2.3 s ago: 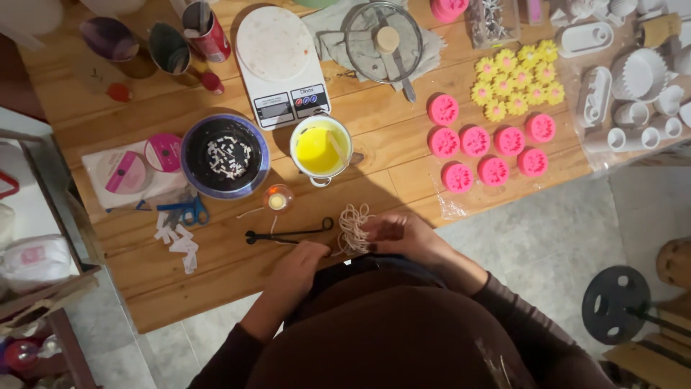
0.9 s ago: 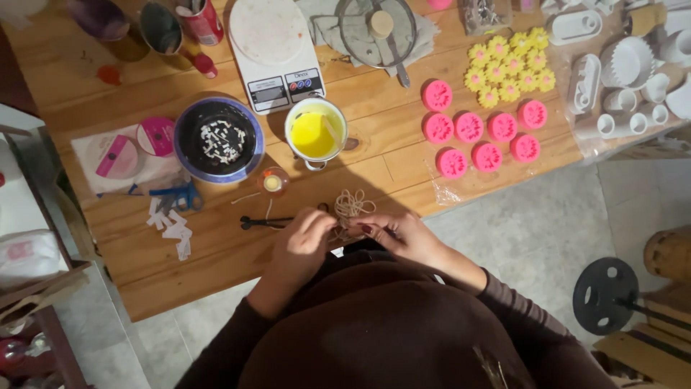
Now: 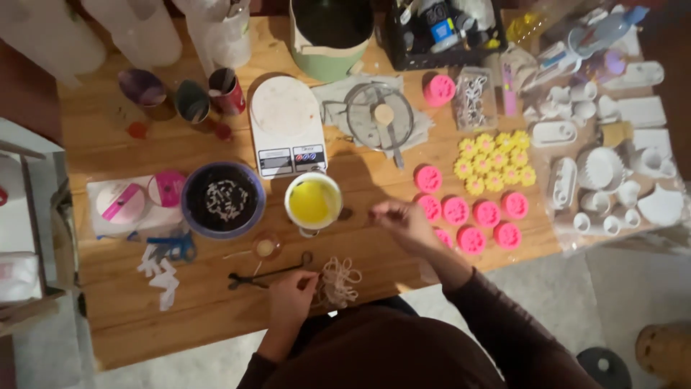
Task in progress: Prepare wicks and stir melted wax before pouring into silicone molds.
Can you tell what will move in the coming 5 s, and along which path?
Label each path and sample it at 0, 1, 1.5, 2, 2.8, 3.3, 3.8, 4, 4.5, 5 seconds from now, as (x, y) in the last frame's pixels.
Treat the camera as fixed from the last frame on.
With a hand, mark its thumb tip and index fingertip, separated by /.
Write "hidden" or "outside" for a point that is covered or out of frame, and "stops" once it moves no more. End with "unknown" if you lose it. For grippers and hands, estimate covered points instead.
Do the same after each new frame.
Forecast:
white enamel mug of yellow wax: (313, 201) (306, 206) (296, 176) (279, 104) (281, 94) (282, 96) (280, 97) (280, 96) (278, 107) (297, 122)
pale green electric melting pot: (330, 32) (326, 16) (333, 19) (343, 18) (334, 20) (337, 22) (343, 34) (342, 38) (345, 27) (338, 21)
short cut wick piece: (369, 220) (373, 240) stops
left hand: (315, 276)/(313, 275) (299, 243)/(306, 238) (293, 219)/(301, 213) (286, 142)/(291, 144) (287, 133)/(292, 136) (287, 134)/(294, 140) (288, 137)/(294, 140) (287, 135)/(294, 138) (286, 146)/(292, 151) (298, 166)/(305, 166)
right hand: (378, 220)/(372, 216) outside outside outside outside outside outside outside outside outside

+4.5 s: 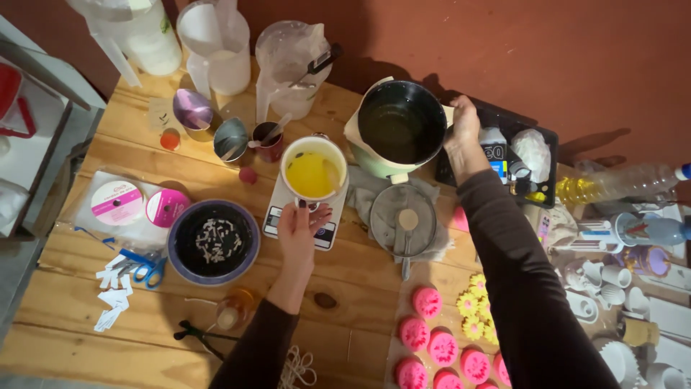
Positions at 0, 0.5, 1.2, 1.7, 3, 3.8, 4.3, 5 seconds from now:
white enamel mug of yellow wax: (313, 170) (323, 190) (374, 278) (376, 326) (359, 318) stops
pale green electric melting pot: (398, 126) (394, 119) (414, 133) (414, 133) hidden hidden hidden hidden
wooden stirring stick: (328, 173) (328, 173) (431, 285) (467, 337) (403, 310) (398, 305) (405, 310) (407, 311)
left hand: (304, 205)/(308, 211) (307, 227)/(313, 230) (339, 304)/(344, 304) (340, 340)/(344, 345) (330, 327)/(332, 336) stops
right hand: (455, 99)/(454, 101) (444, 95)/(444, 97) (385, 335)/(384, 310) (413, 353)/(421, 342) (367, 330)/(370, 321) (371, 326)/(371, 312) (363, 335)/(362, 318) (377, 341)/(373, 323)

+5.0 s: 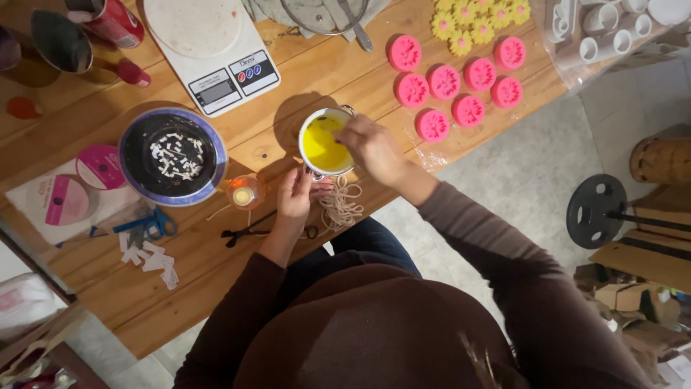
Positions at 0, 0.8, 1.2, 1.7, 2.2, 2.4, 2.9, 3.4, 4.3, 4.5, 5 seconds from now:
wooden stirring stick: (337, 134) (335, 131) (335, 134) (340, 143) (348, 156) (347, 133) (348, 130) (351, 132) (351, 132) (344, 158) (343, 159)
right hand: (353, 155)/(338, 144) (360, 159)/(342, 142) (361, 161)/(347, 143) (363, 166)/(350, 147) (367, 174)/(356, 158) (369, 155)/(359, 143) (365, 151)/(358, 138) (366, 147)/(360, 137) (365, 155)/(359, 141) (356, 175)/(350, 159) (356, 181)/(347, 165)

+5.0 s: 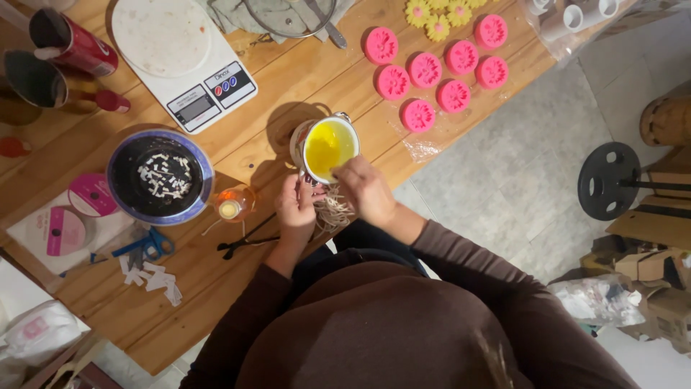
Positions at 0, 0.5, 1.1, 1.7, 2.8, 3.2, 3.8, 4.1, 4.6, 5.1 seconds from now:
wooden stirring stick: (329, 165) (338, 141) (331, 166) (330, 160) (334, 142) (331, 140) (324, 134) (320, 131) (320, 148) (319, 166)
left hand: (306, 180)/(312, 180) (306, 181)/(313, 181) (305, 179)/(312, 179) (305, 180)/(310, 179) (297, 178)/(308, 177) stops
right hand: (346, 186)/(334, 171) (351, 168)/(345, 149) (345, 180)/(337, 167) (340, 172)/(335, 164) (343, 156)/(333, 145) (343, 148)/(336, 140) (320, 164)/(307, 155) (335, 142)/(326, 131) (325, 153)/(313, 142) (338, 170)/(325, 162)

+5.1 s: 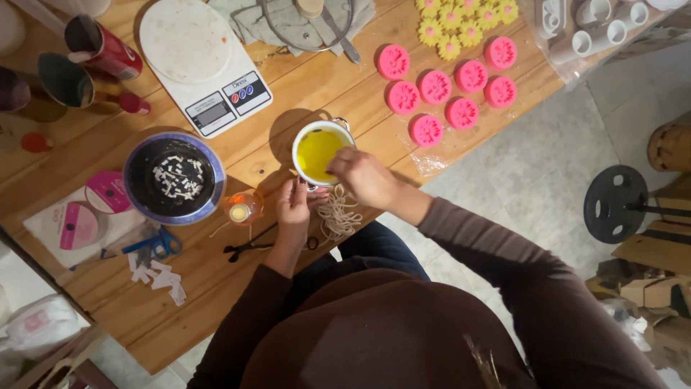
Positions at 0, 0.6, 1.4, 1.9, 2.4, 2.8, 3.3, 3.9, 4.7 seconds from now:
white enamel mug of yellow wax: (323, 153) (334, 159) stops
wooden stirring stick: (327, 171) (328, 179) (336, 177) (341, 168) (331, 174) (333, 167) (325, 169) (349, 169) (353, 175)
left hand: (300, 179)/(311, 181) (311, 186)/(317, 184) stops
right hand: (345, 175)/(333, 167) (341, 189)/(334, 180) (348, 189)/(343, 179) (352, 188)/(347, 168) (349, 186)/(337, 173) (349, 182)/(338, 163) (335, 179)/(327, 169) (368, 165)/(361, 158) (375, 188)/(363, 178)

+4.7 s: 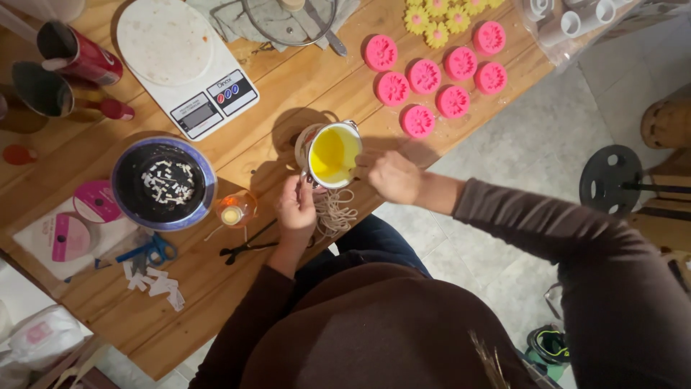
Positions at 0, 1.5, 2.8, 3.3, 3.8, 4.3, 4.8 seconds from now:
wooden stirring stick: (348, 170) (339, 175) (339, 171) (347, 155) (337, 175) (342, 165) (322, 132)
left hand: (308, 180)/(312, 180) (311, 181)/(315, 180) (311, 183)/(316, 183) (311, 185)/(316, 185) (311, 183)/(315, 183) (310, 184)/(315, 184) (295, 167)/(304, 172)
right hand: (371, 182)/(358, 172) (353, 182)/(355, 180) (346, 186)/(351, 185) (354, 170)/(356, 166) (347, 189)/(349, 187) (356, 171)/(359, 171) (337, 129)/(334, 124)

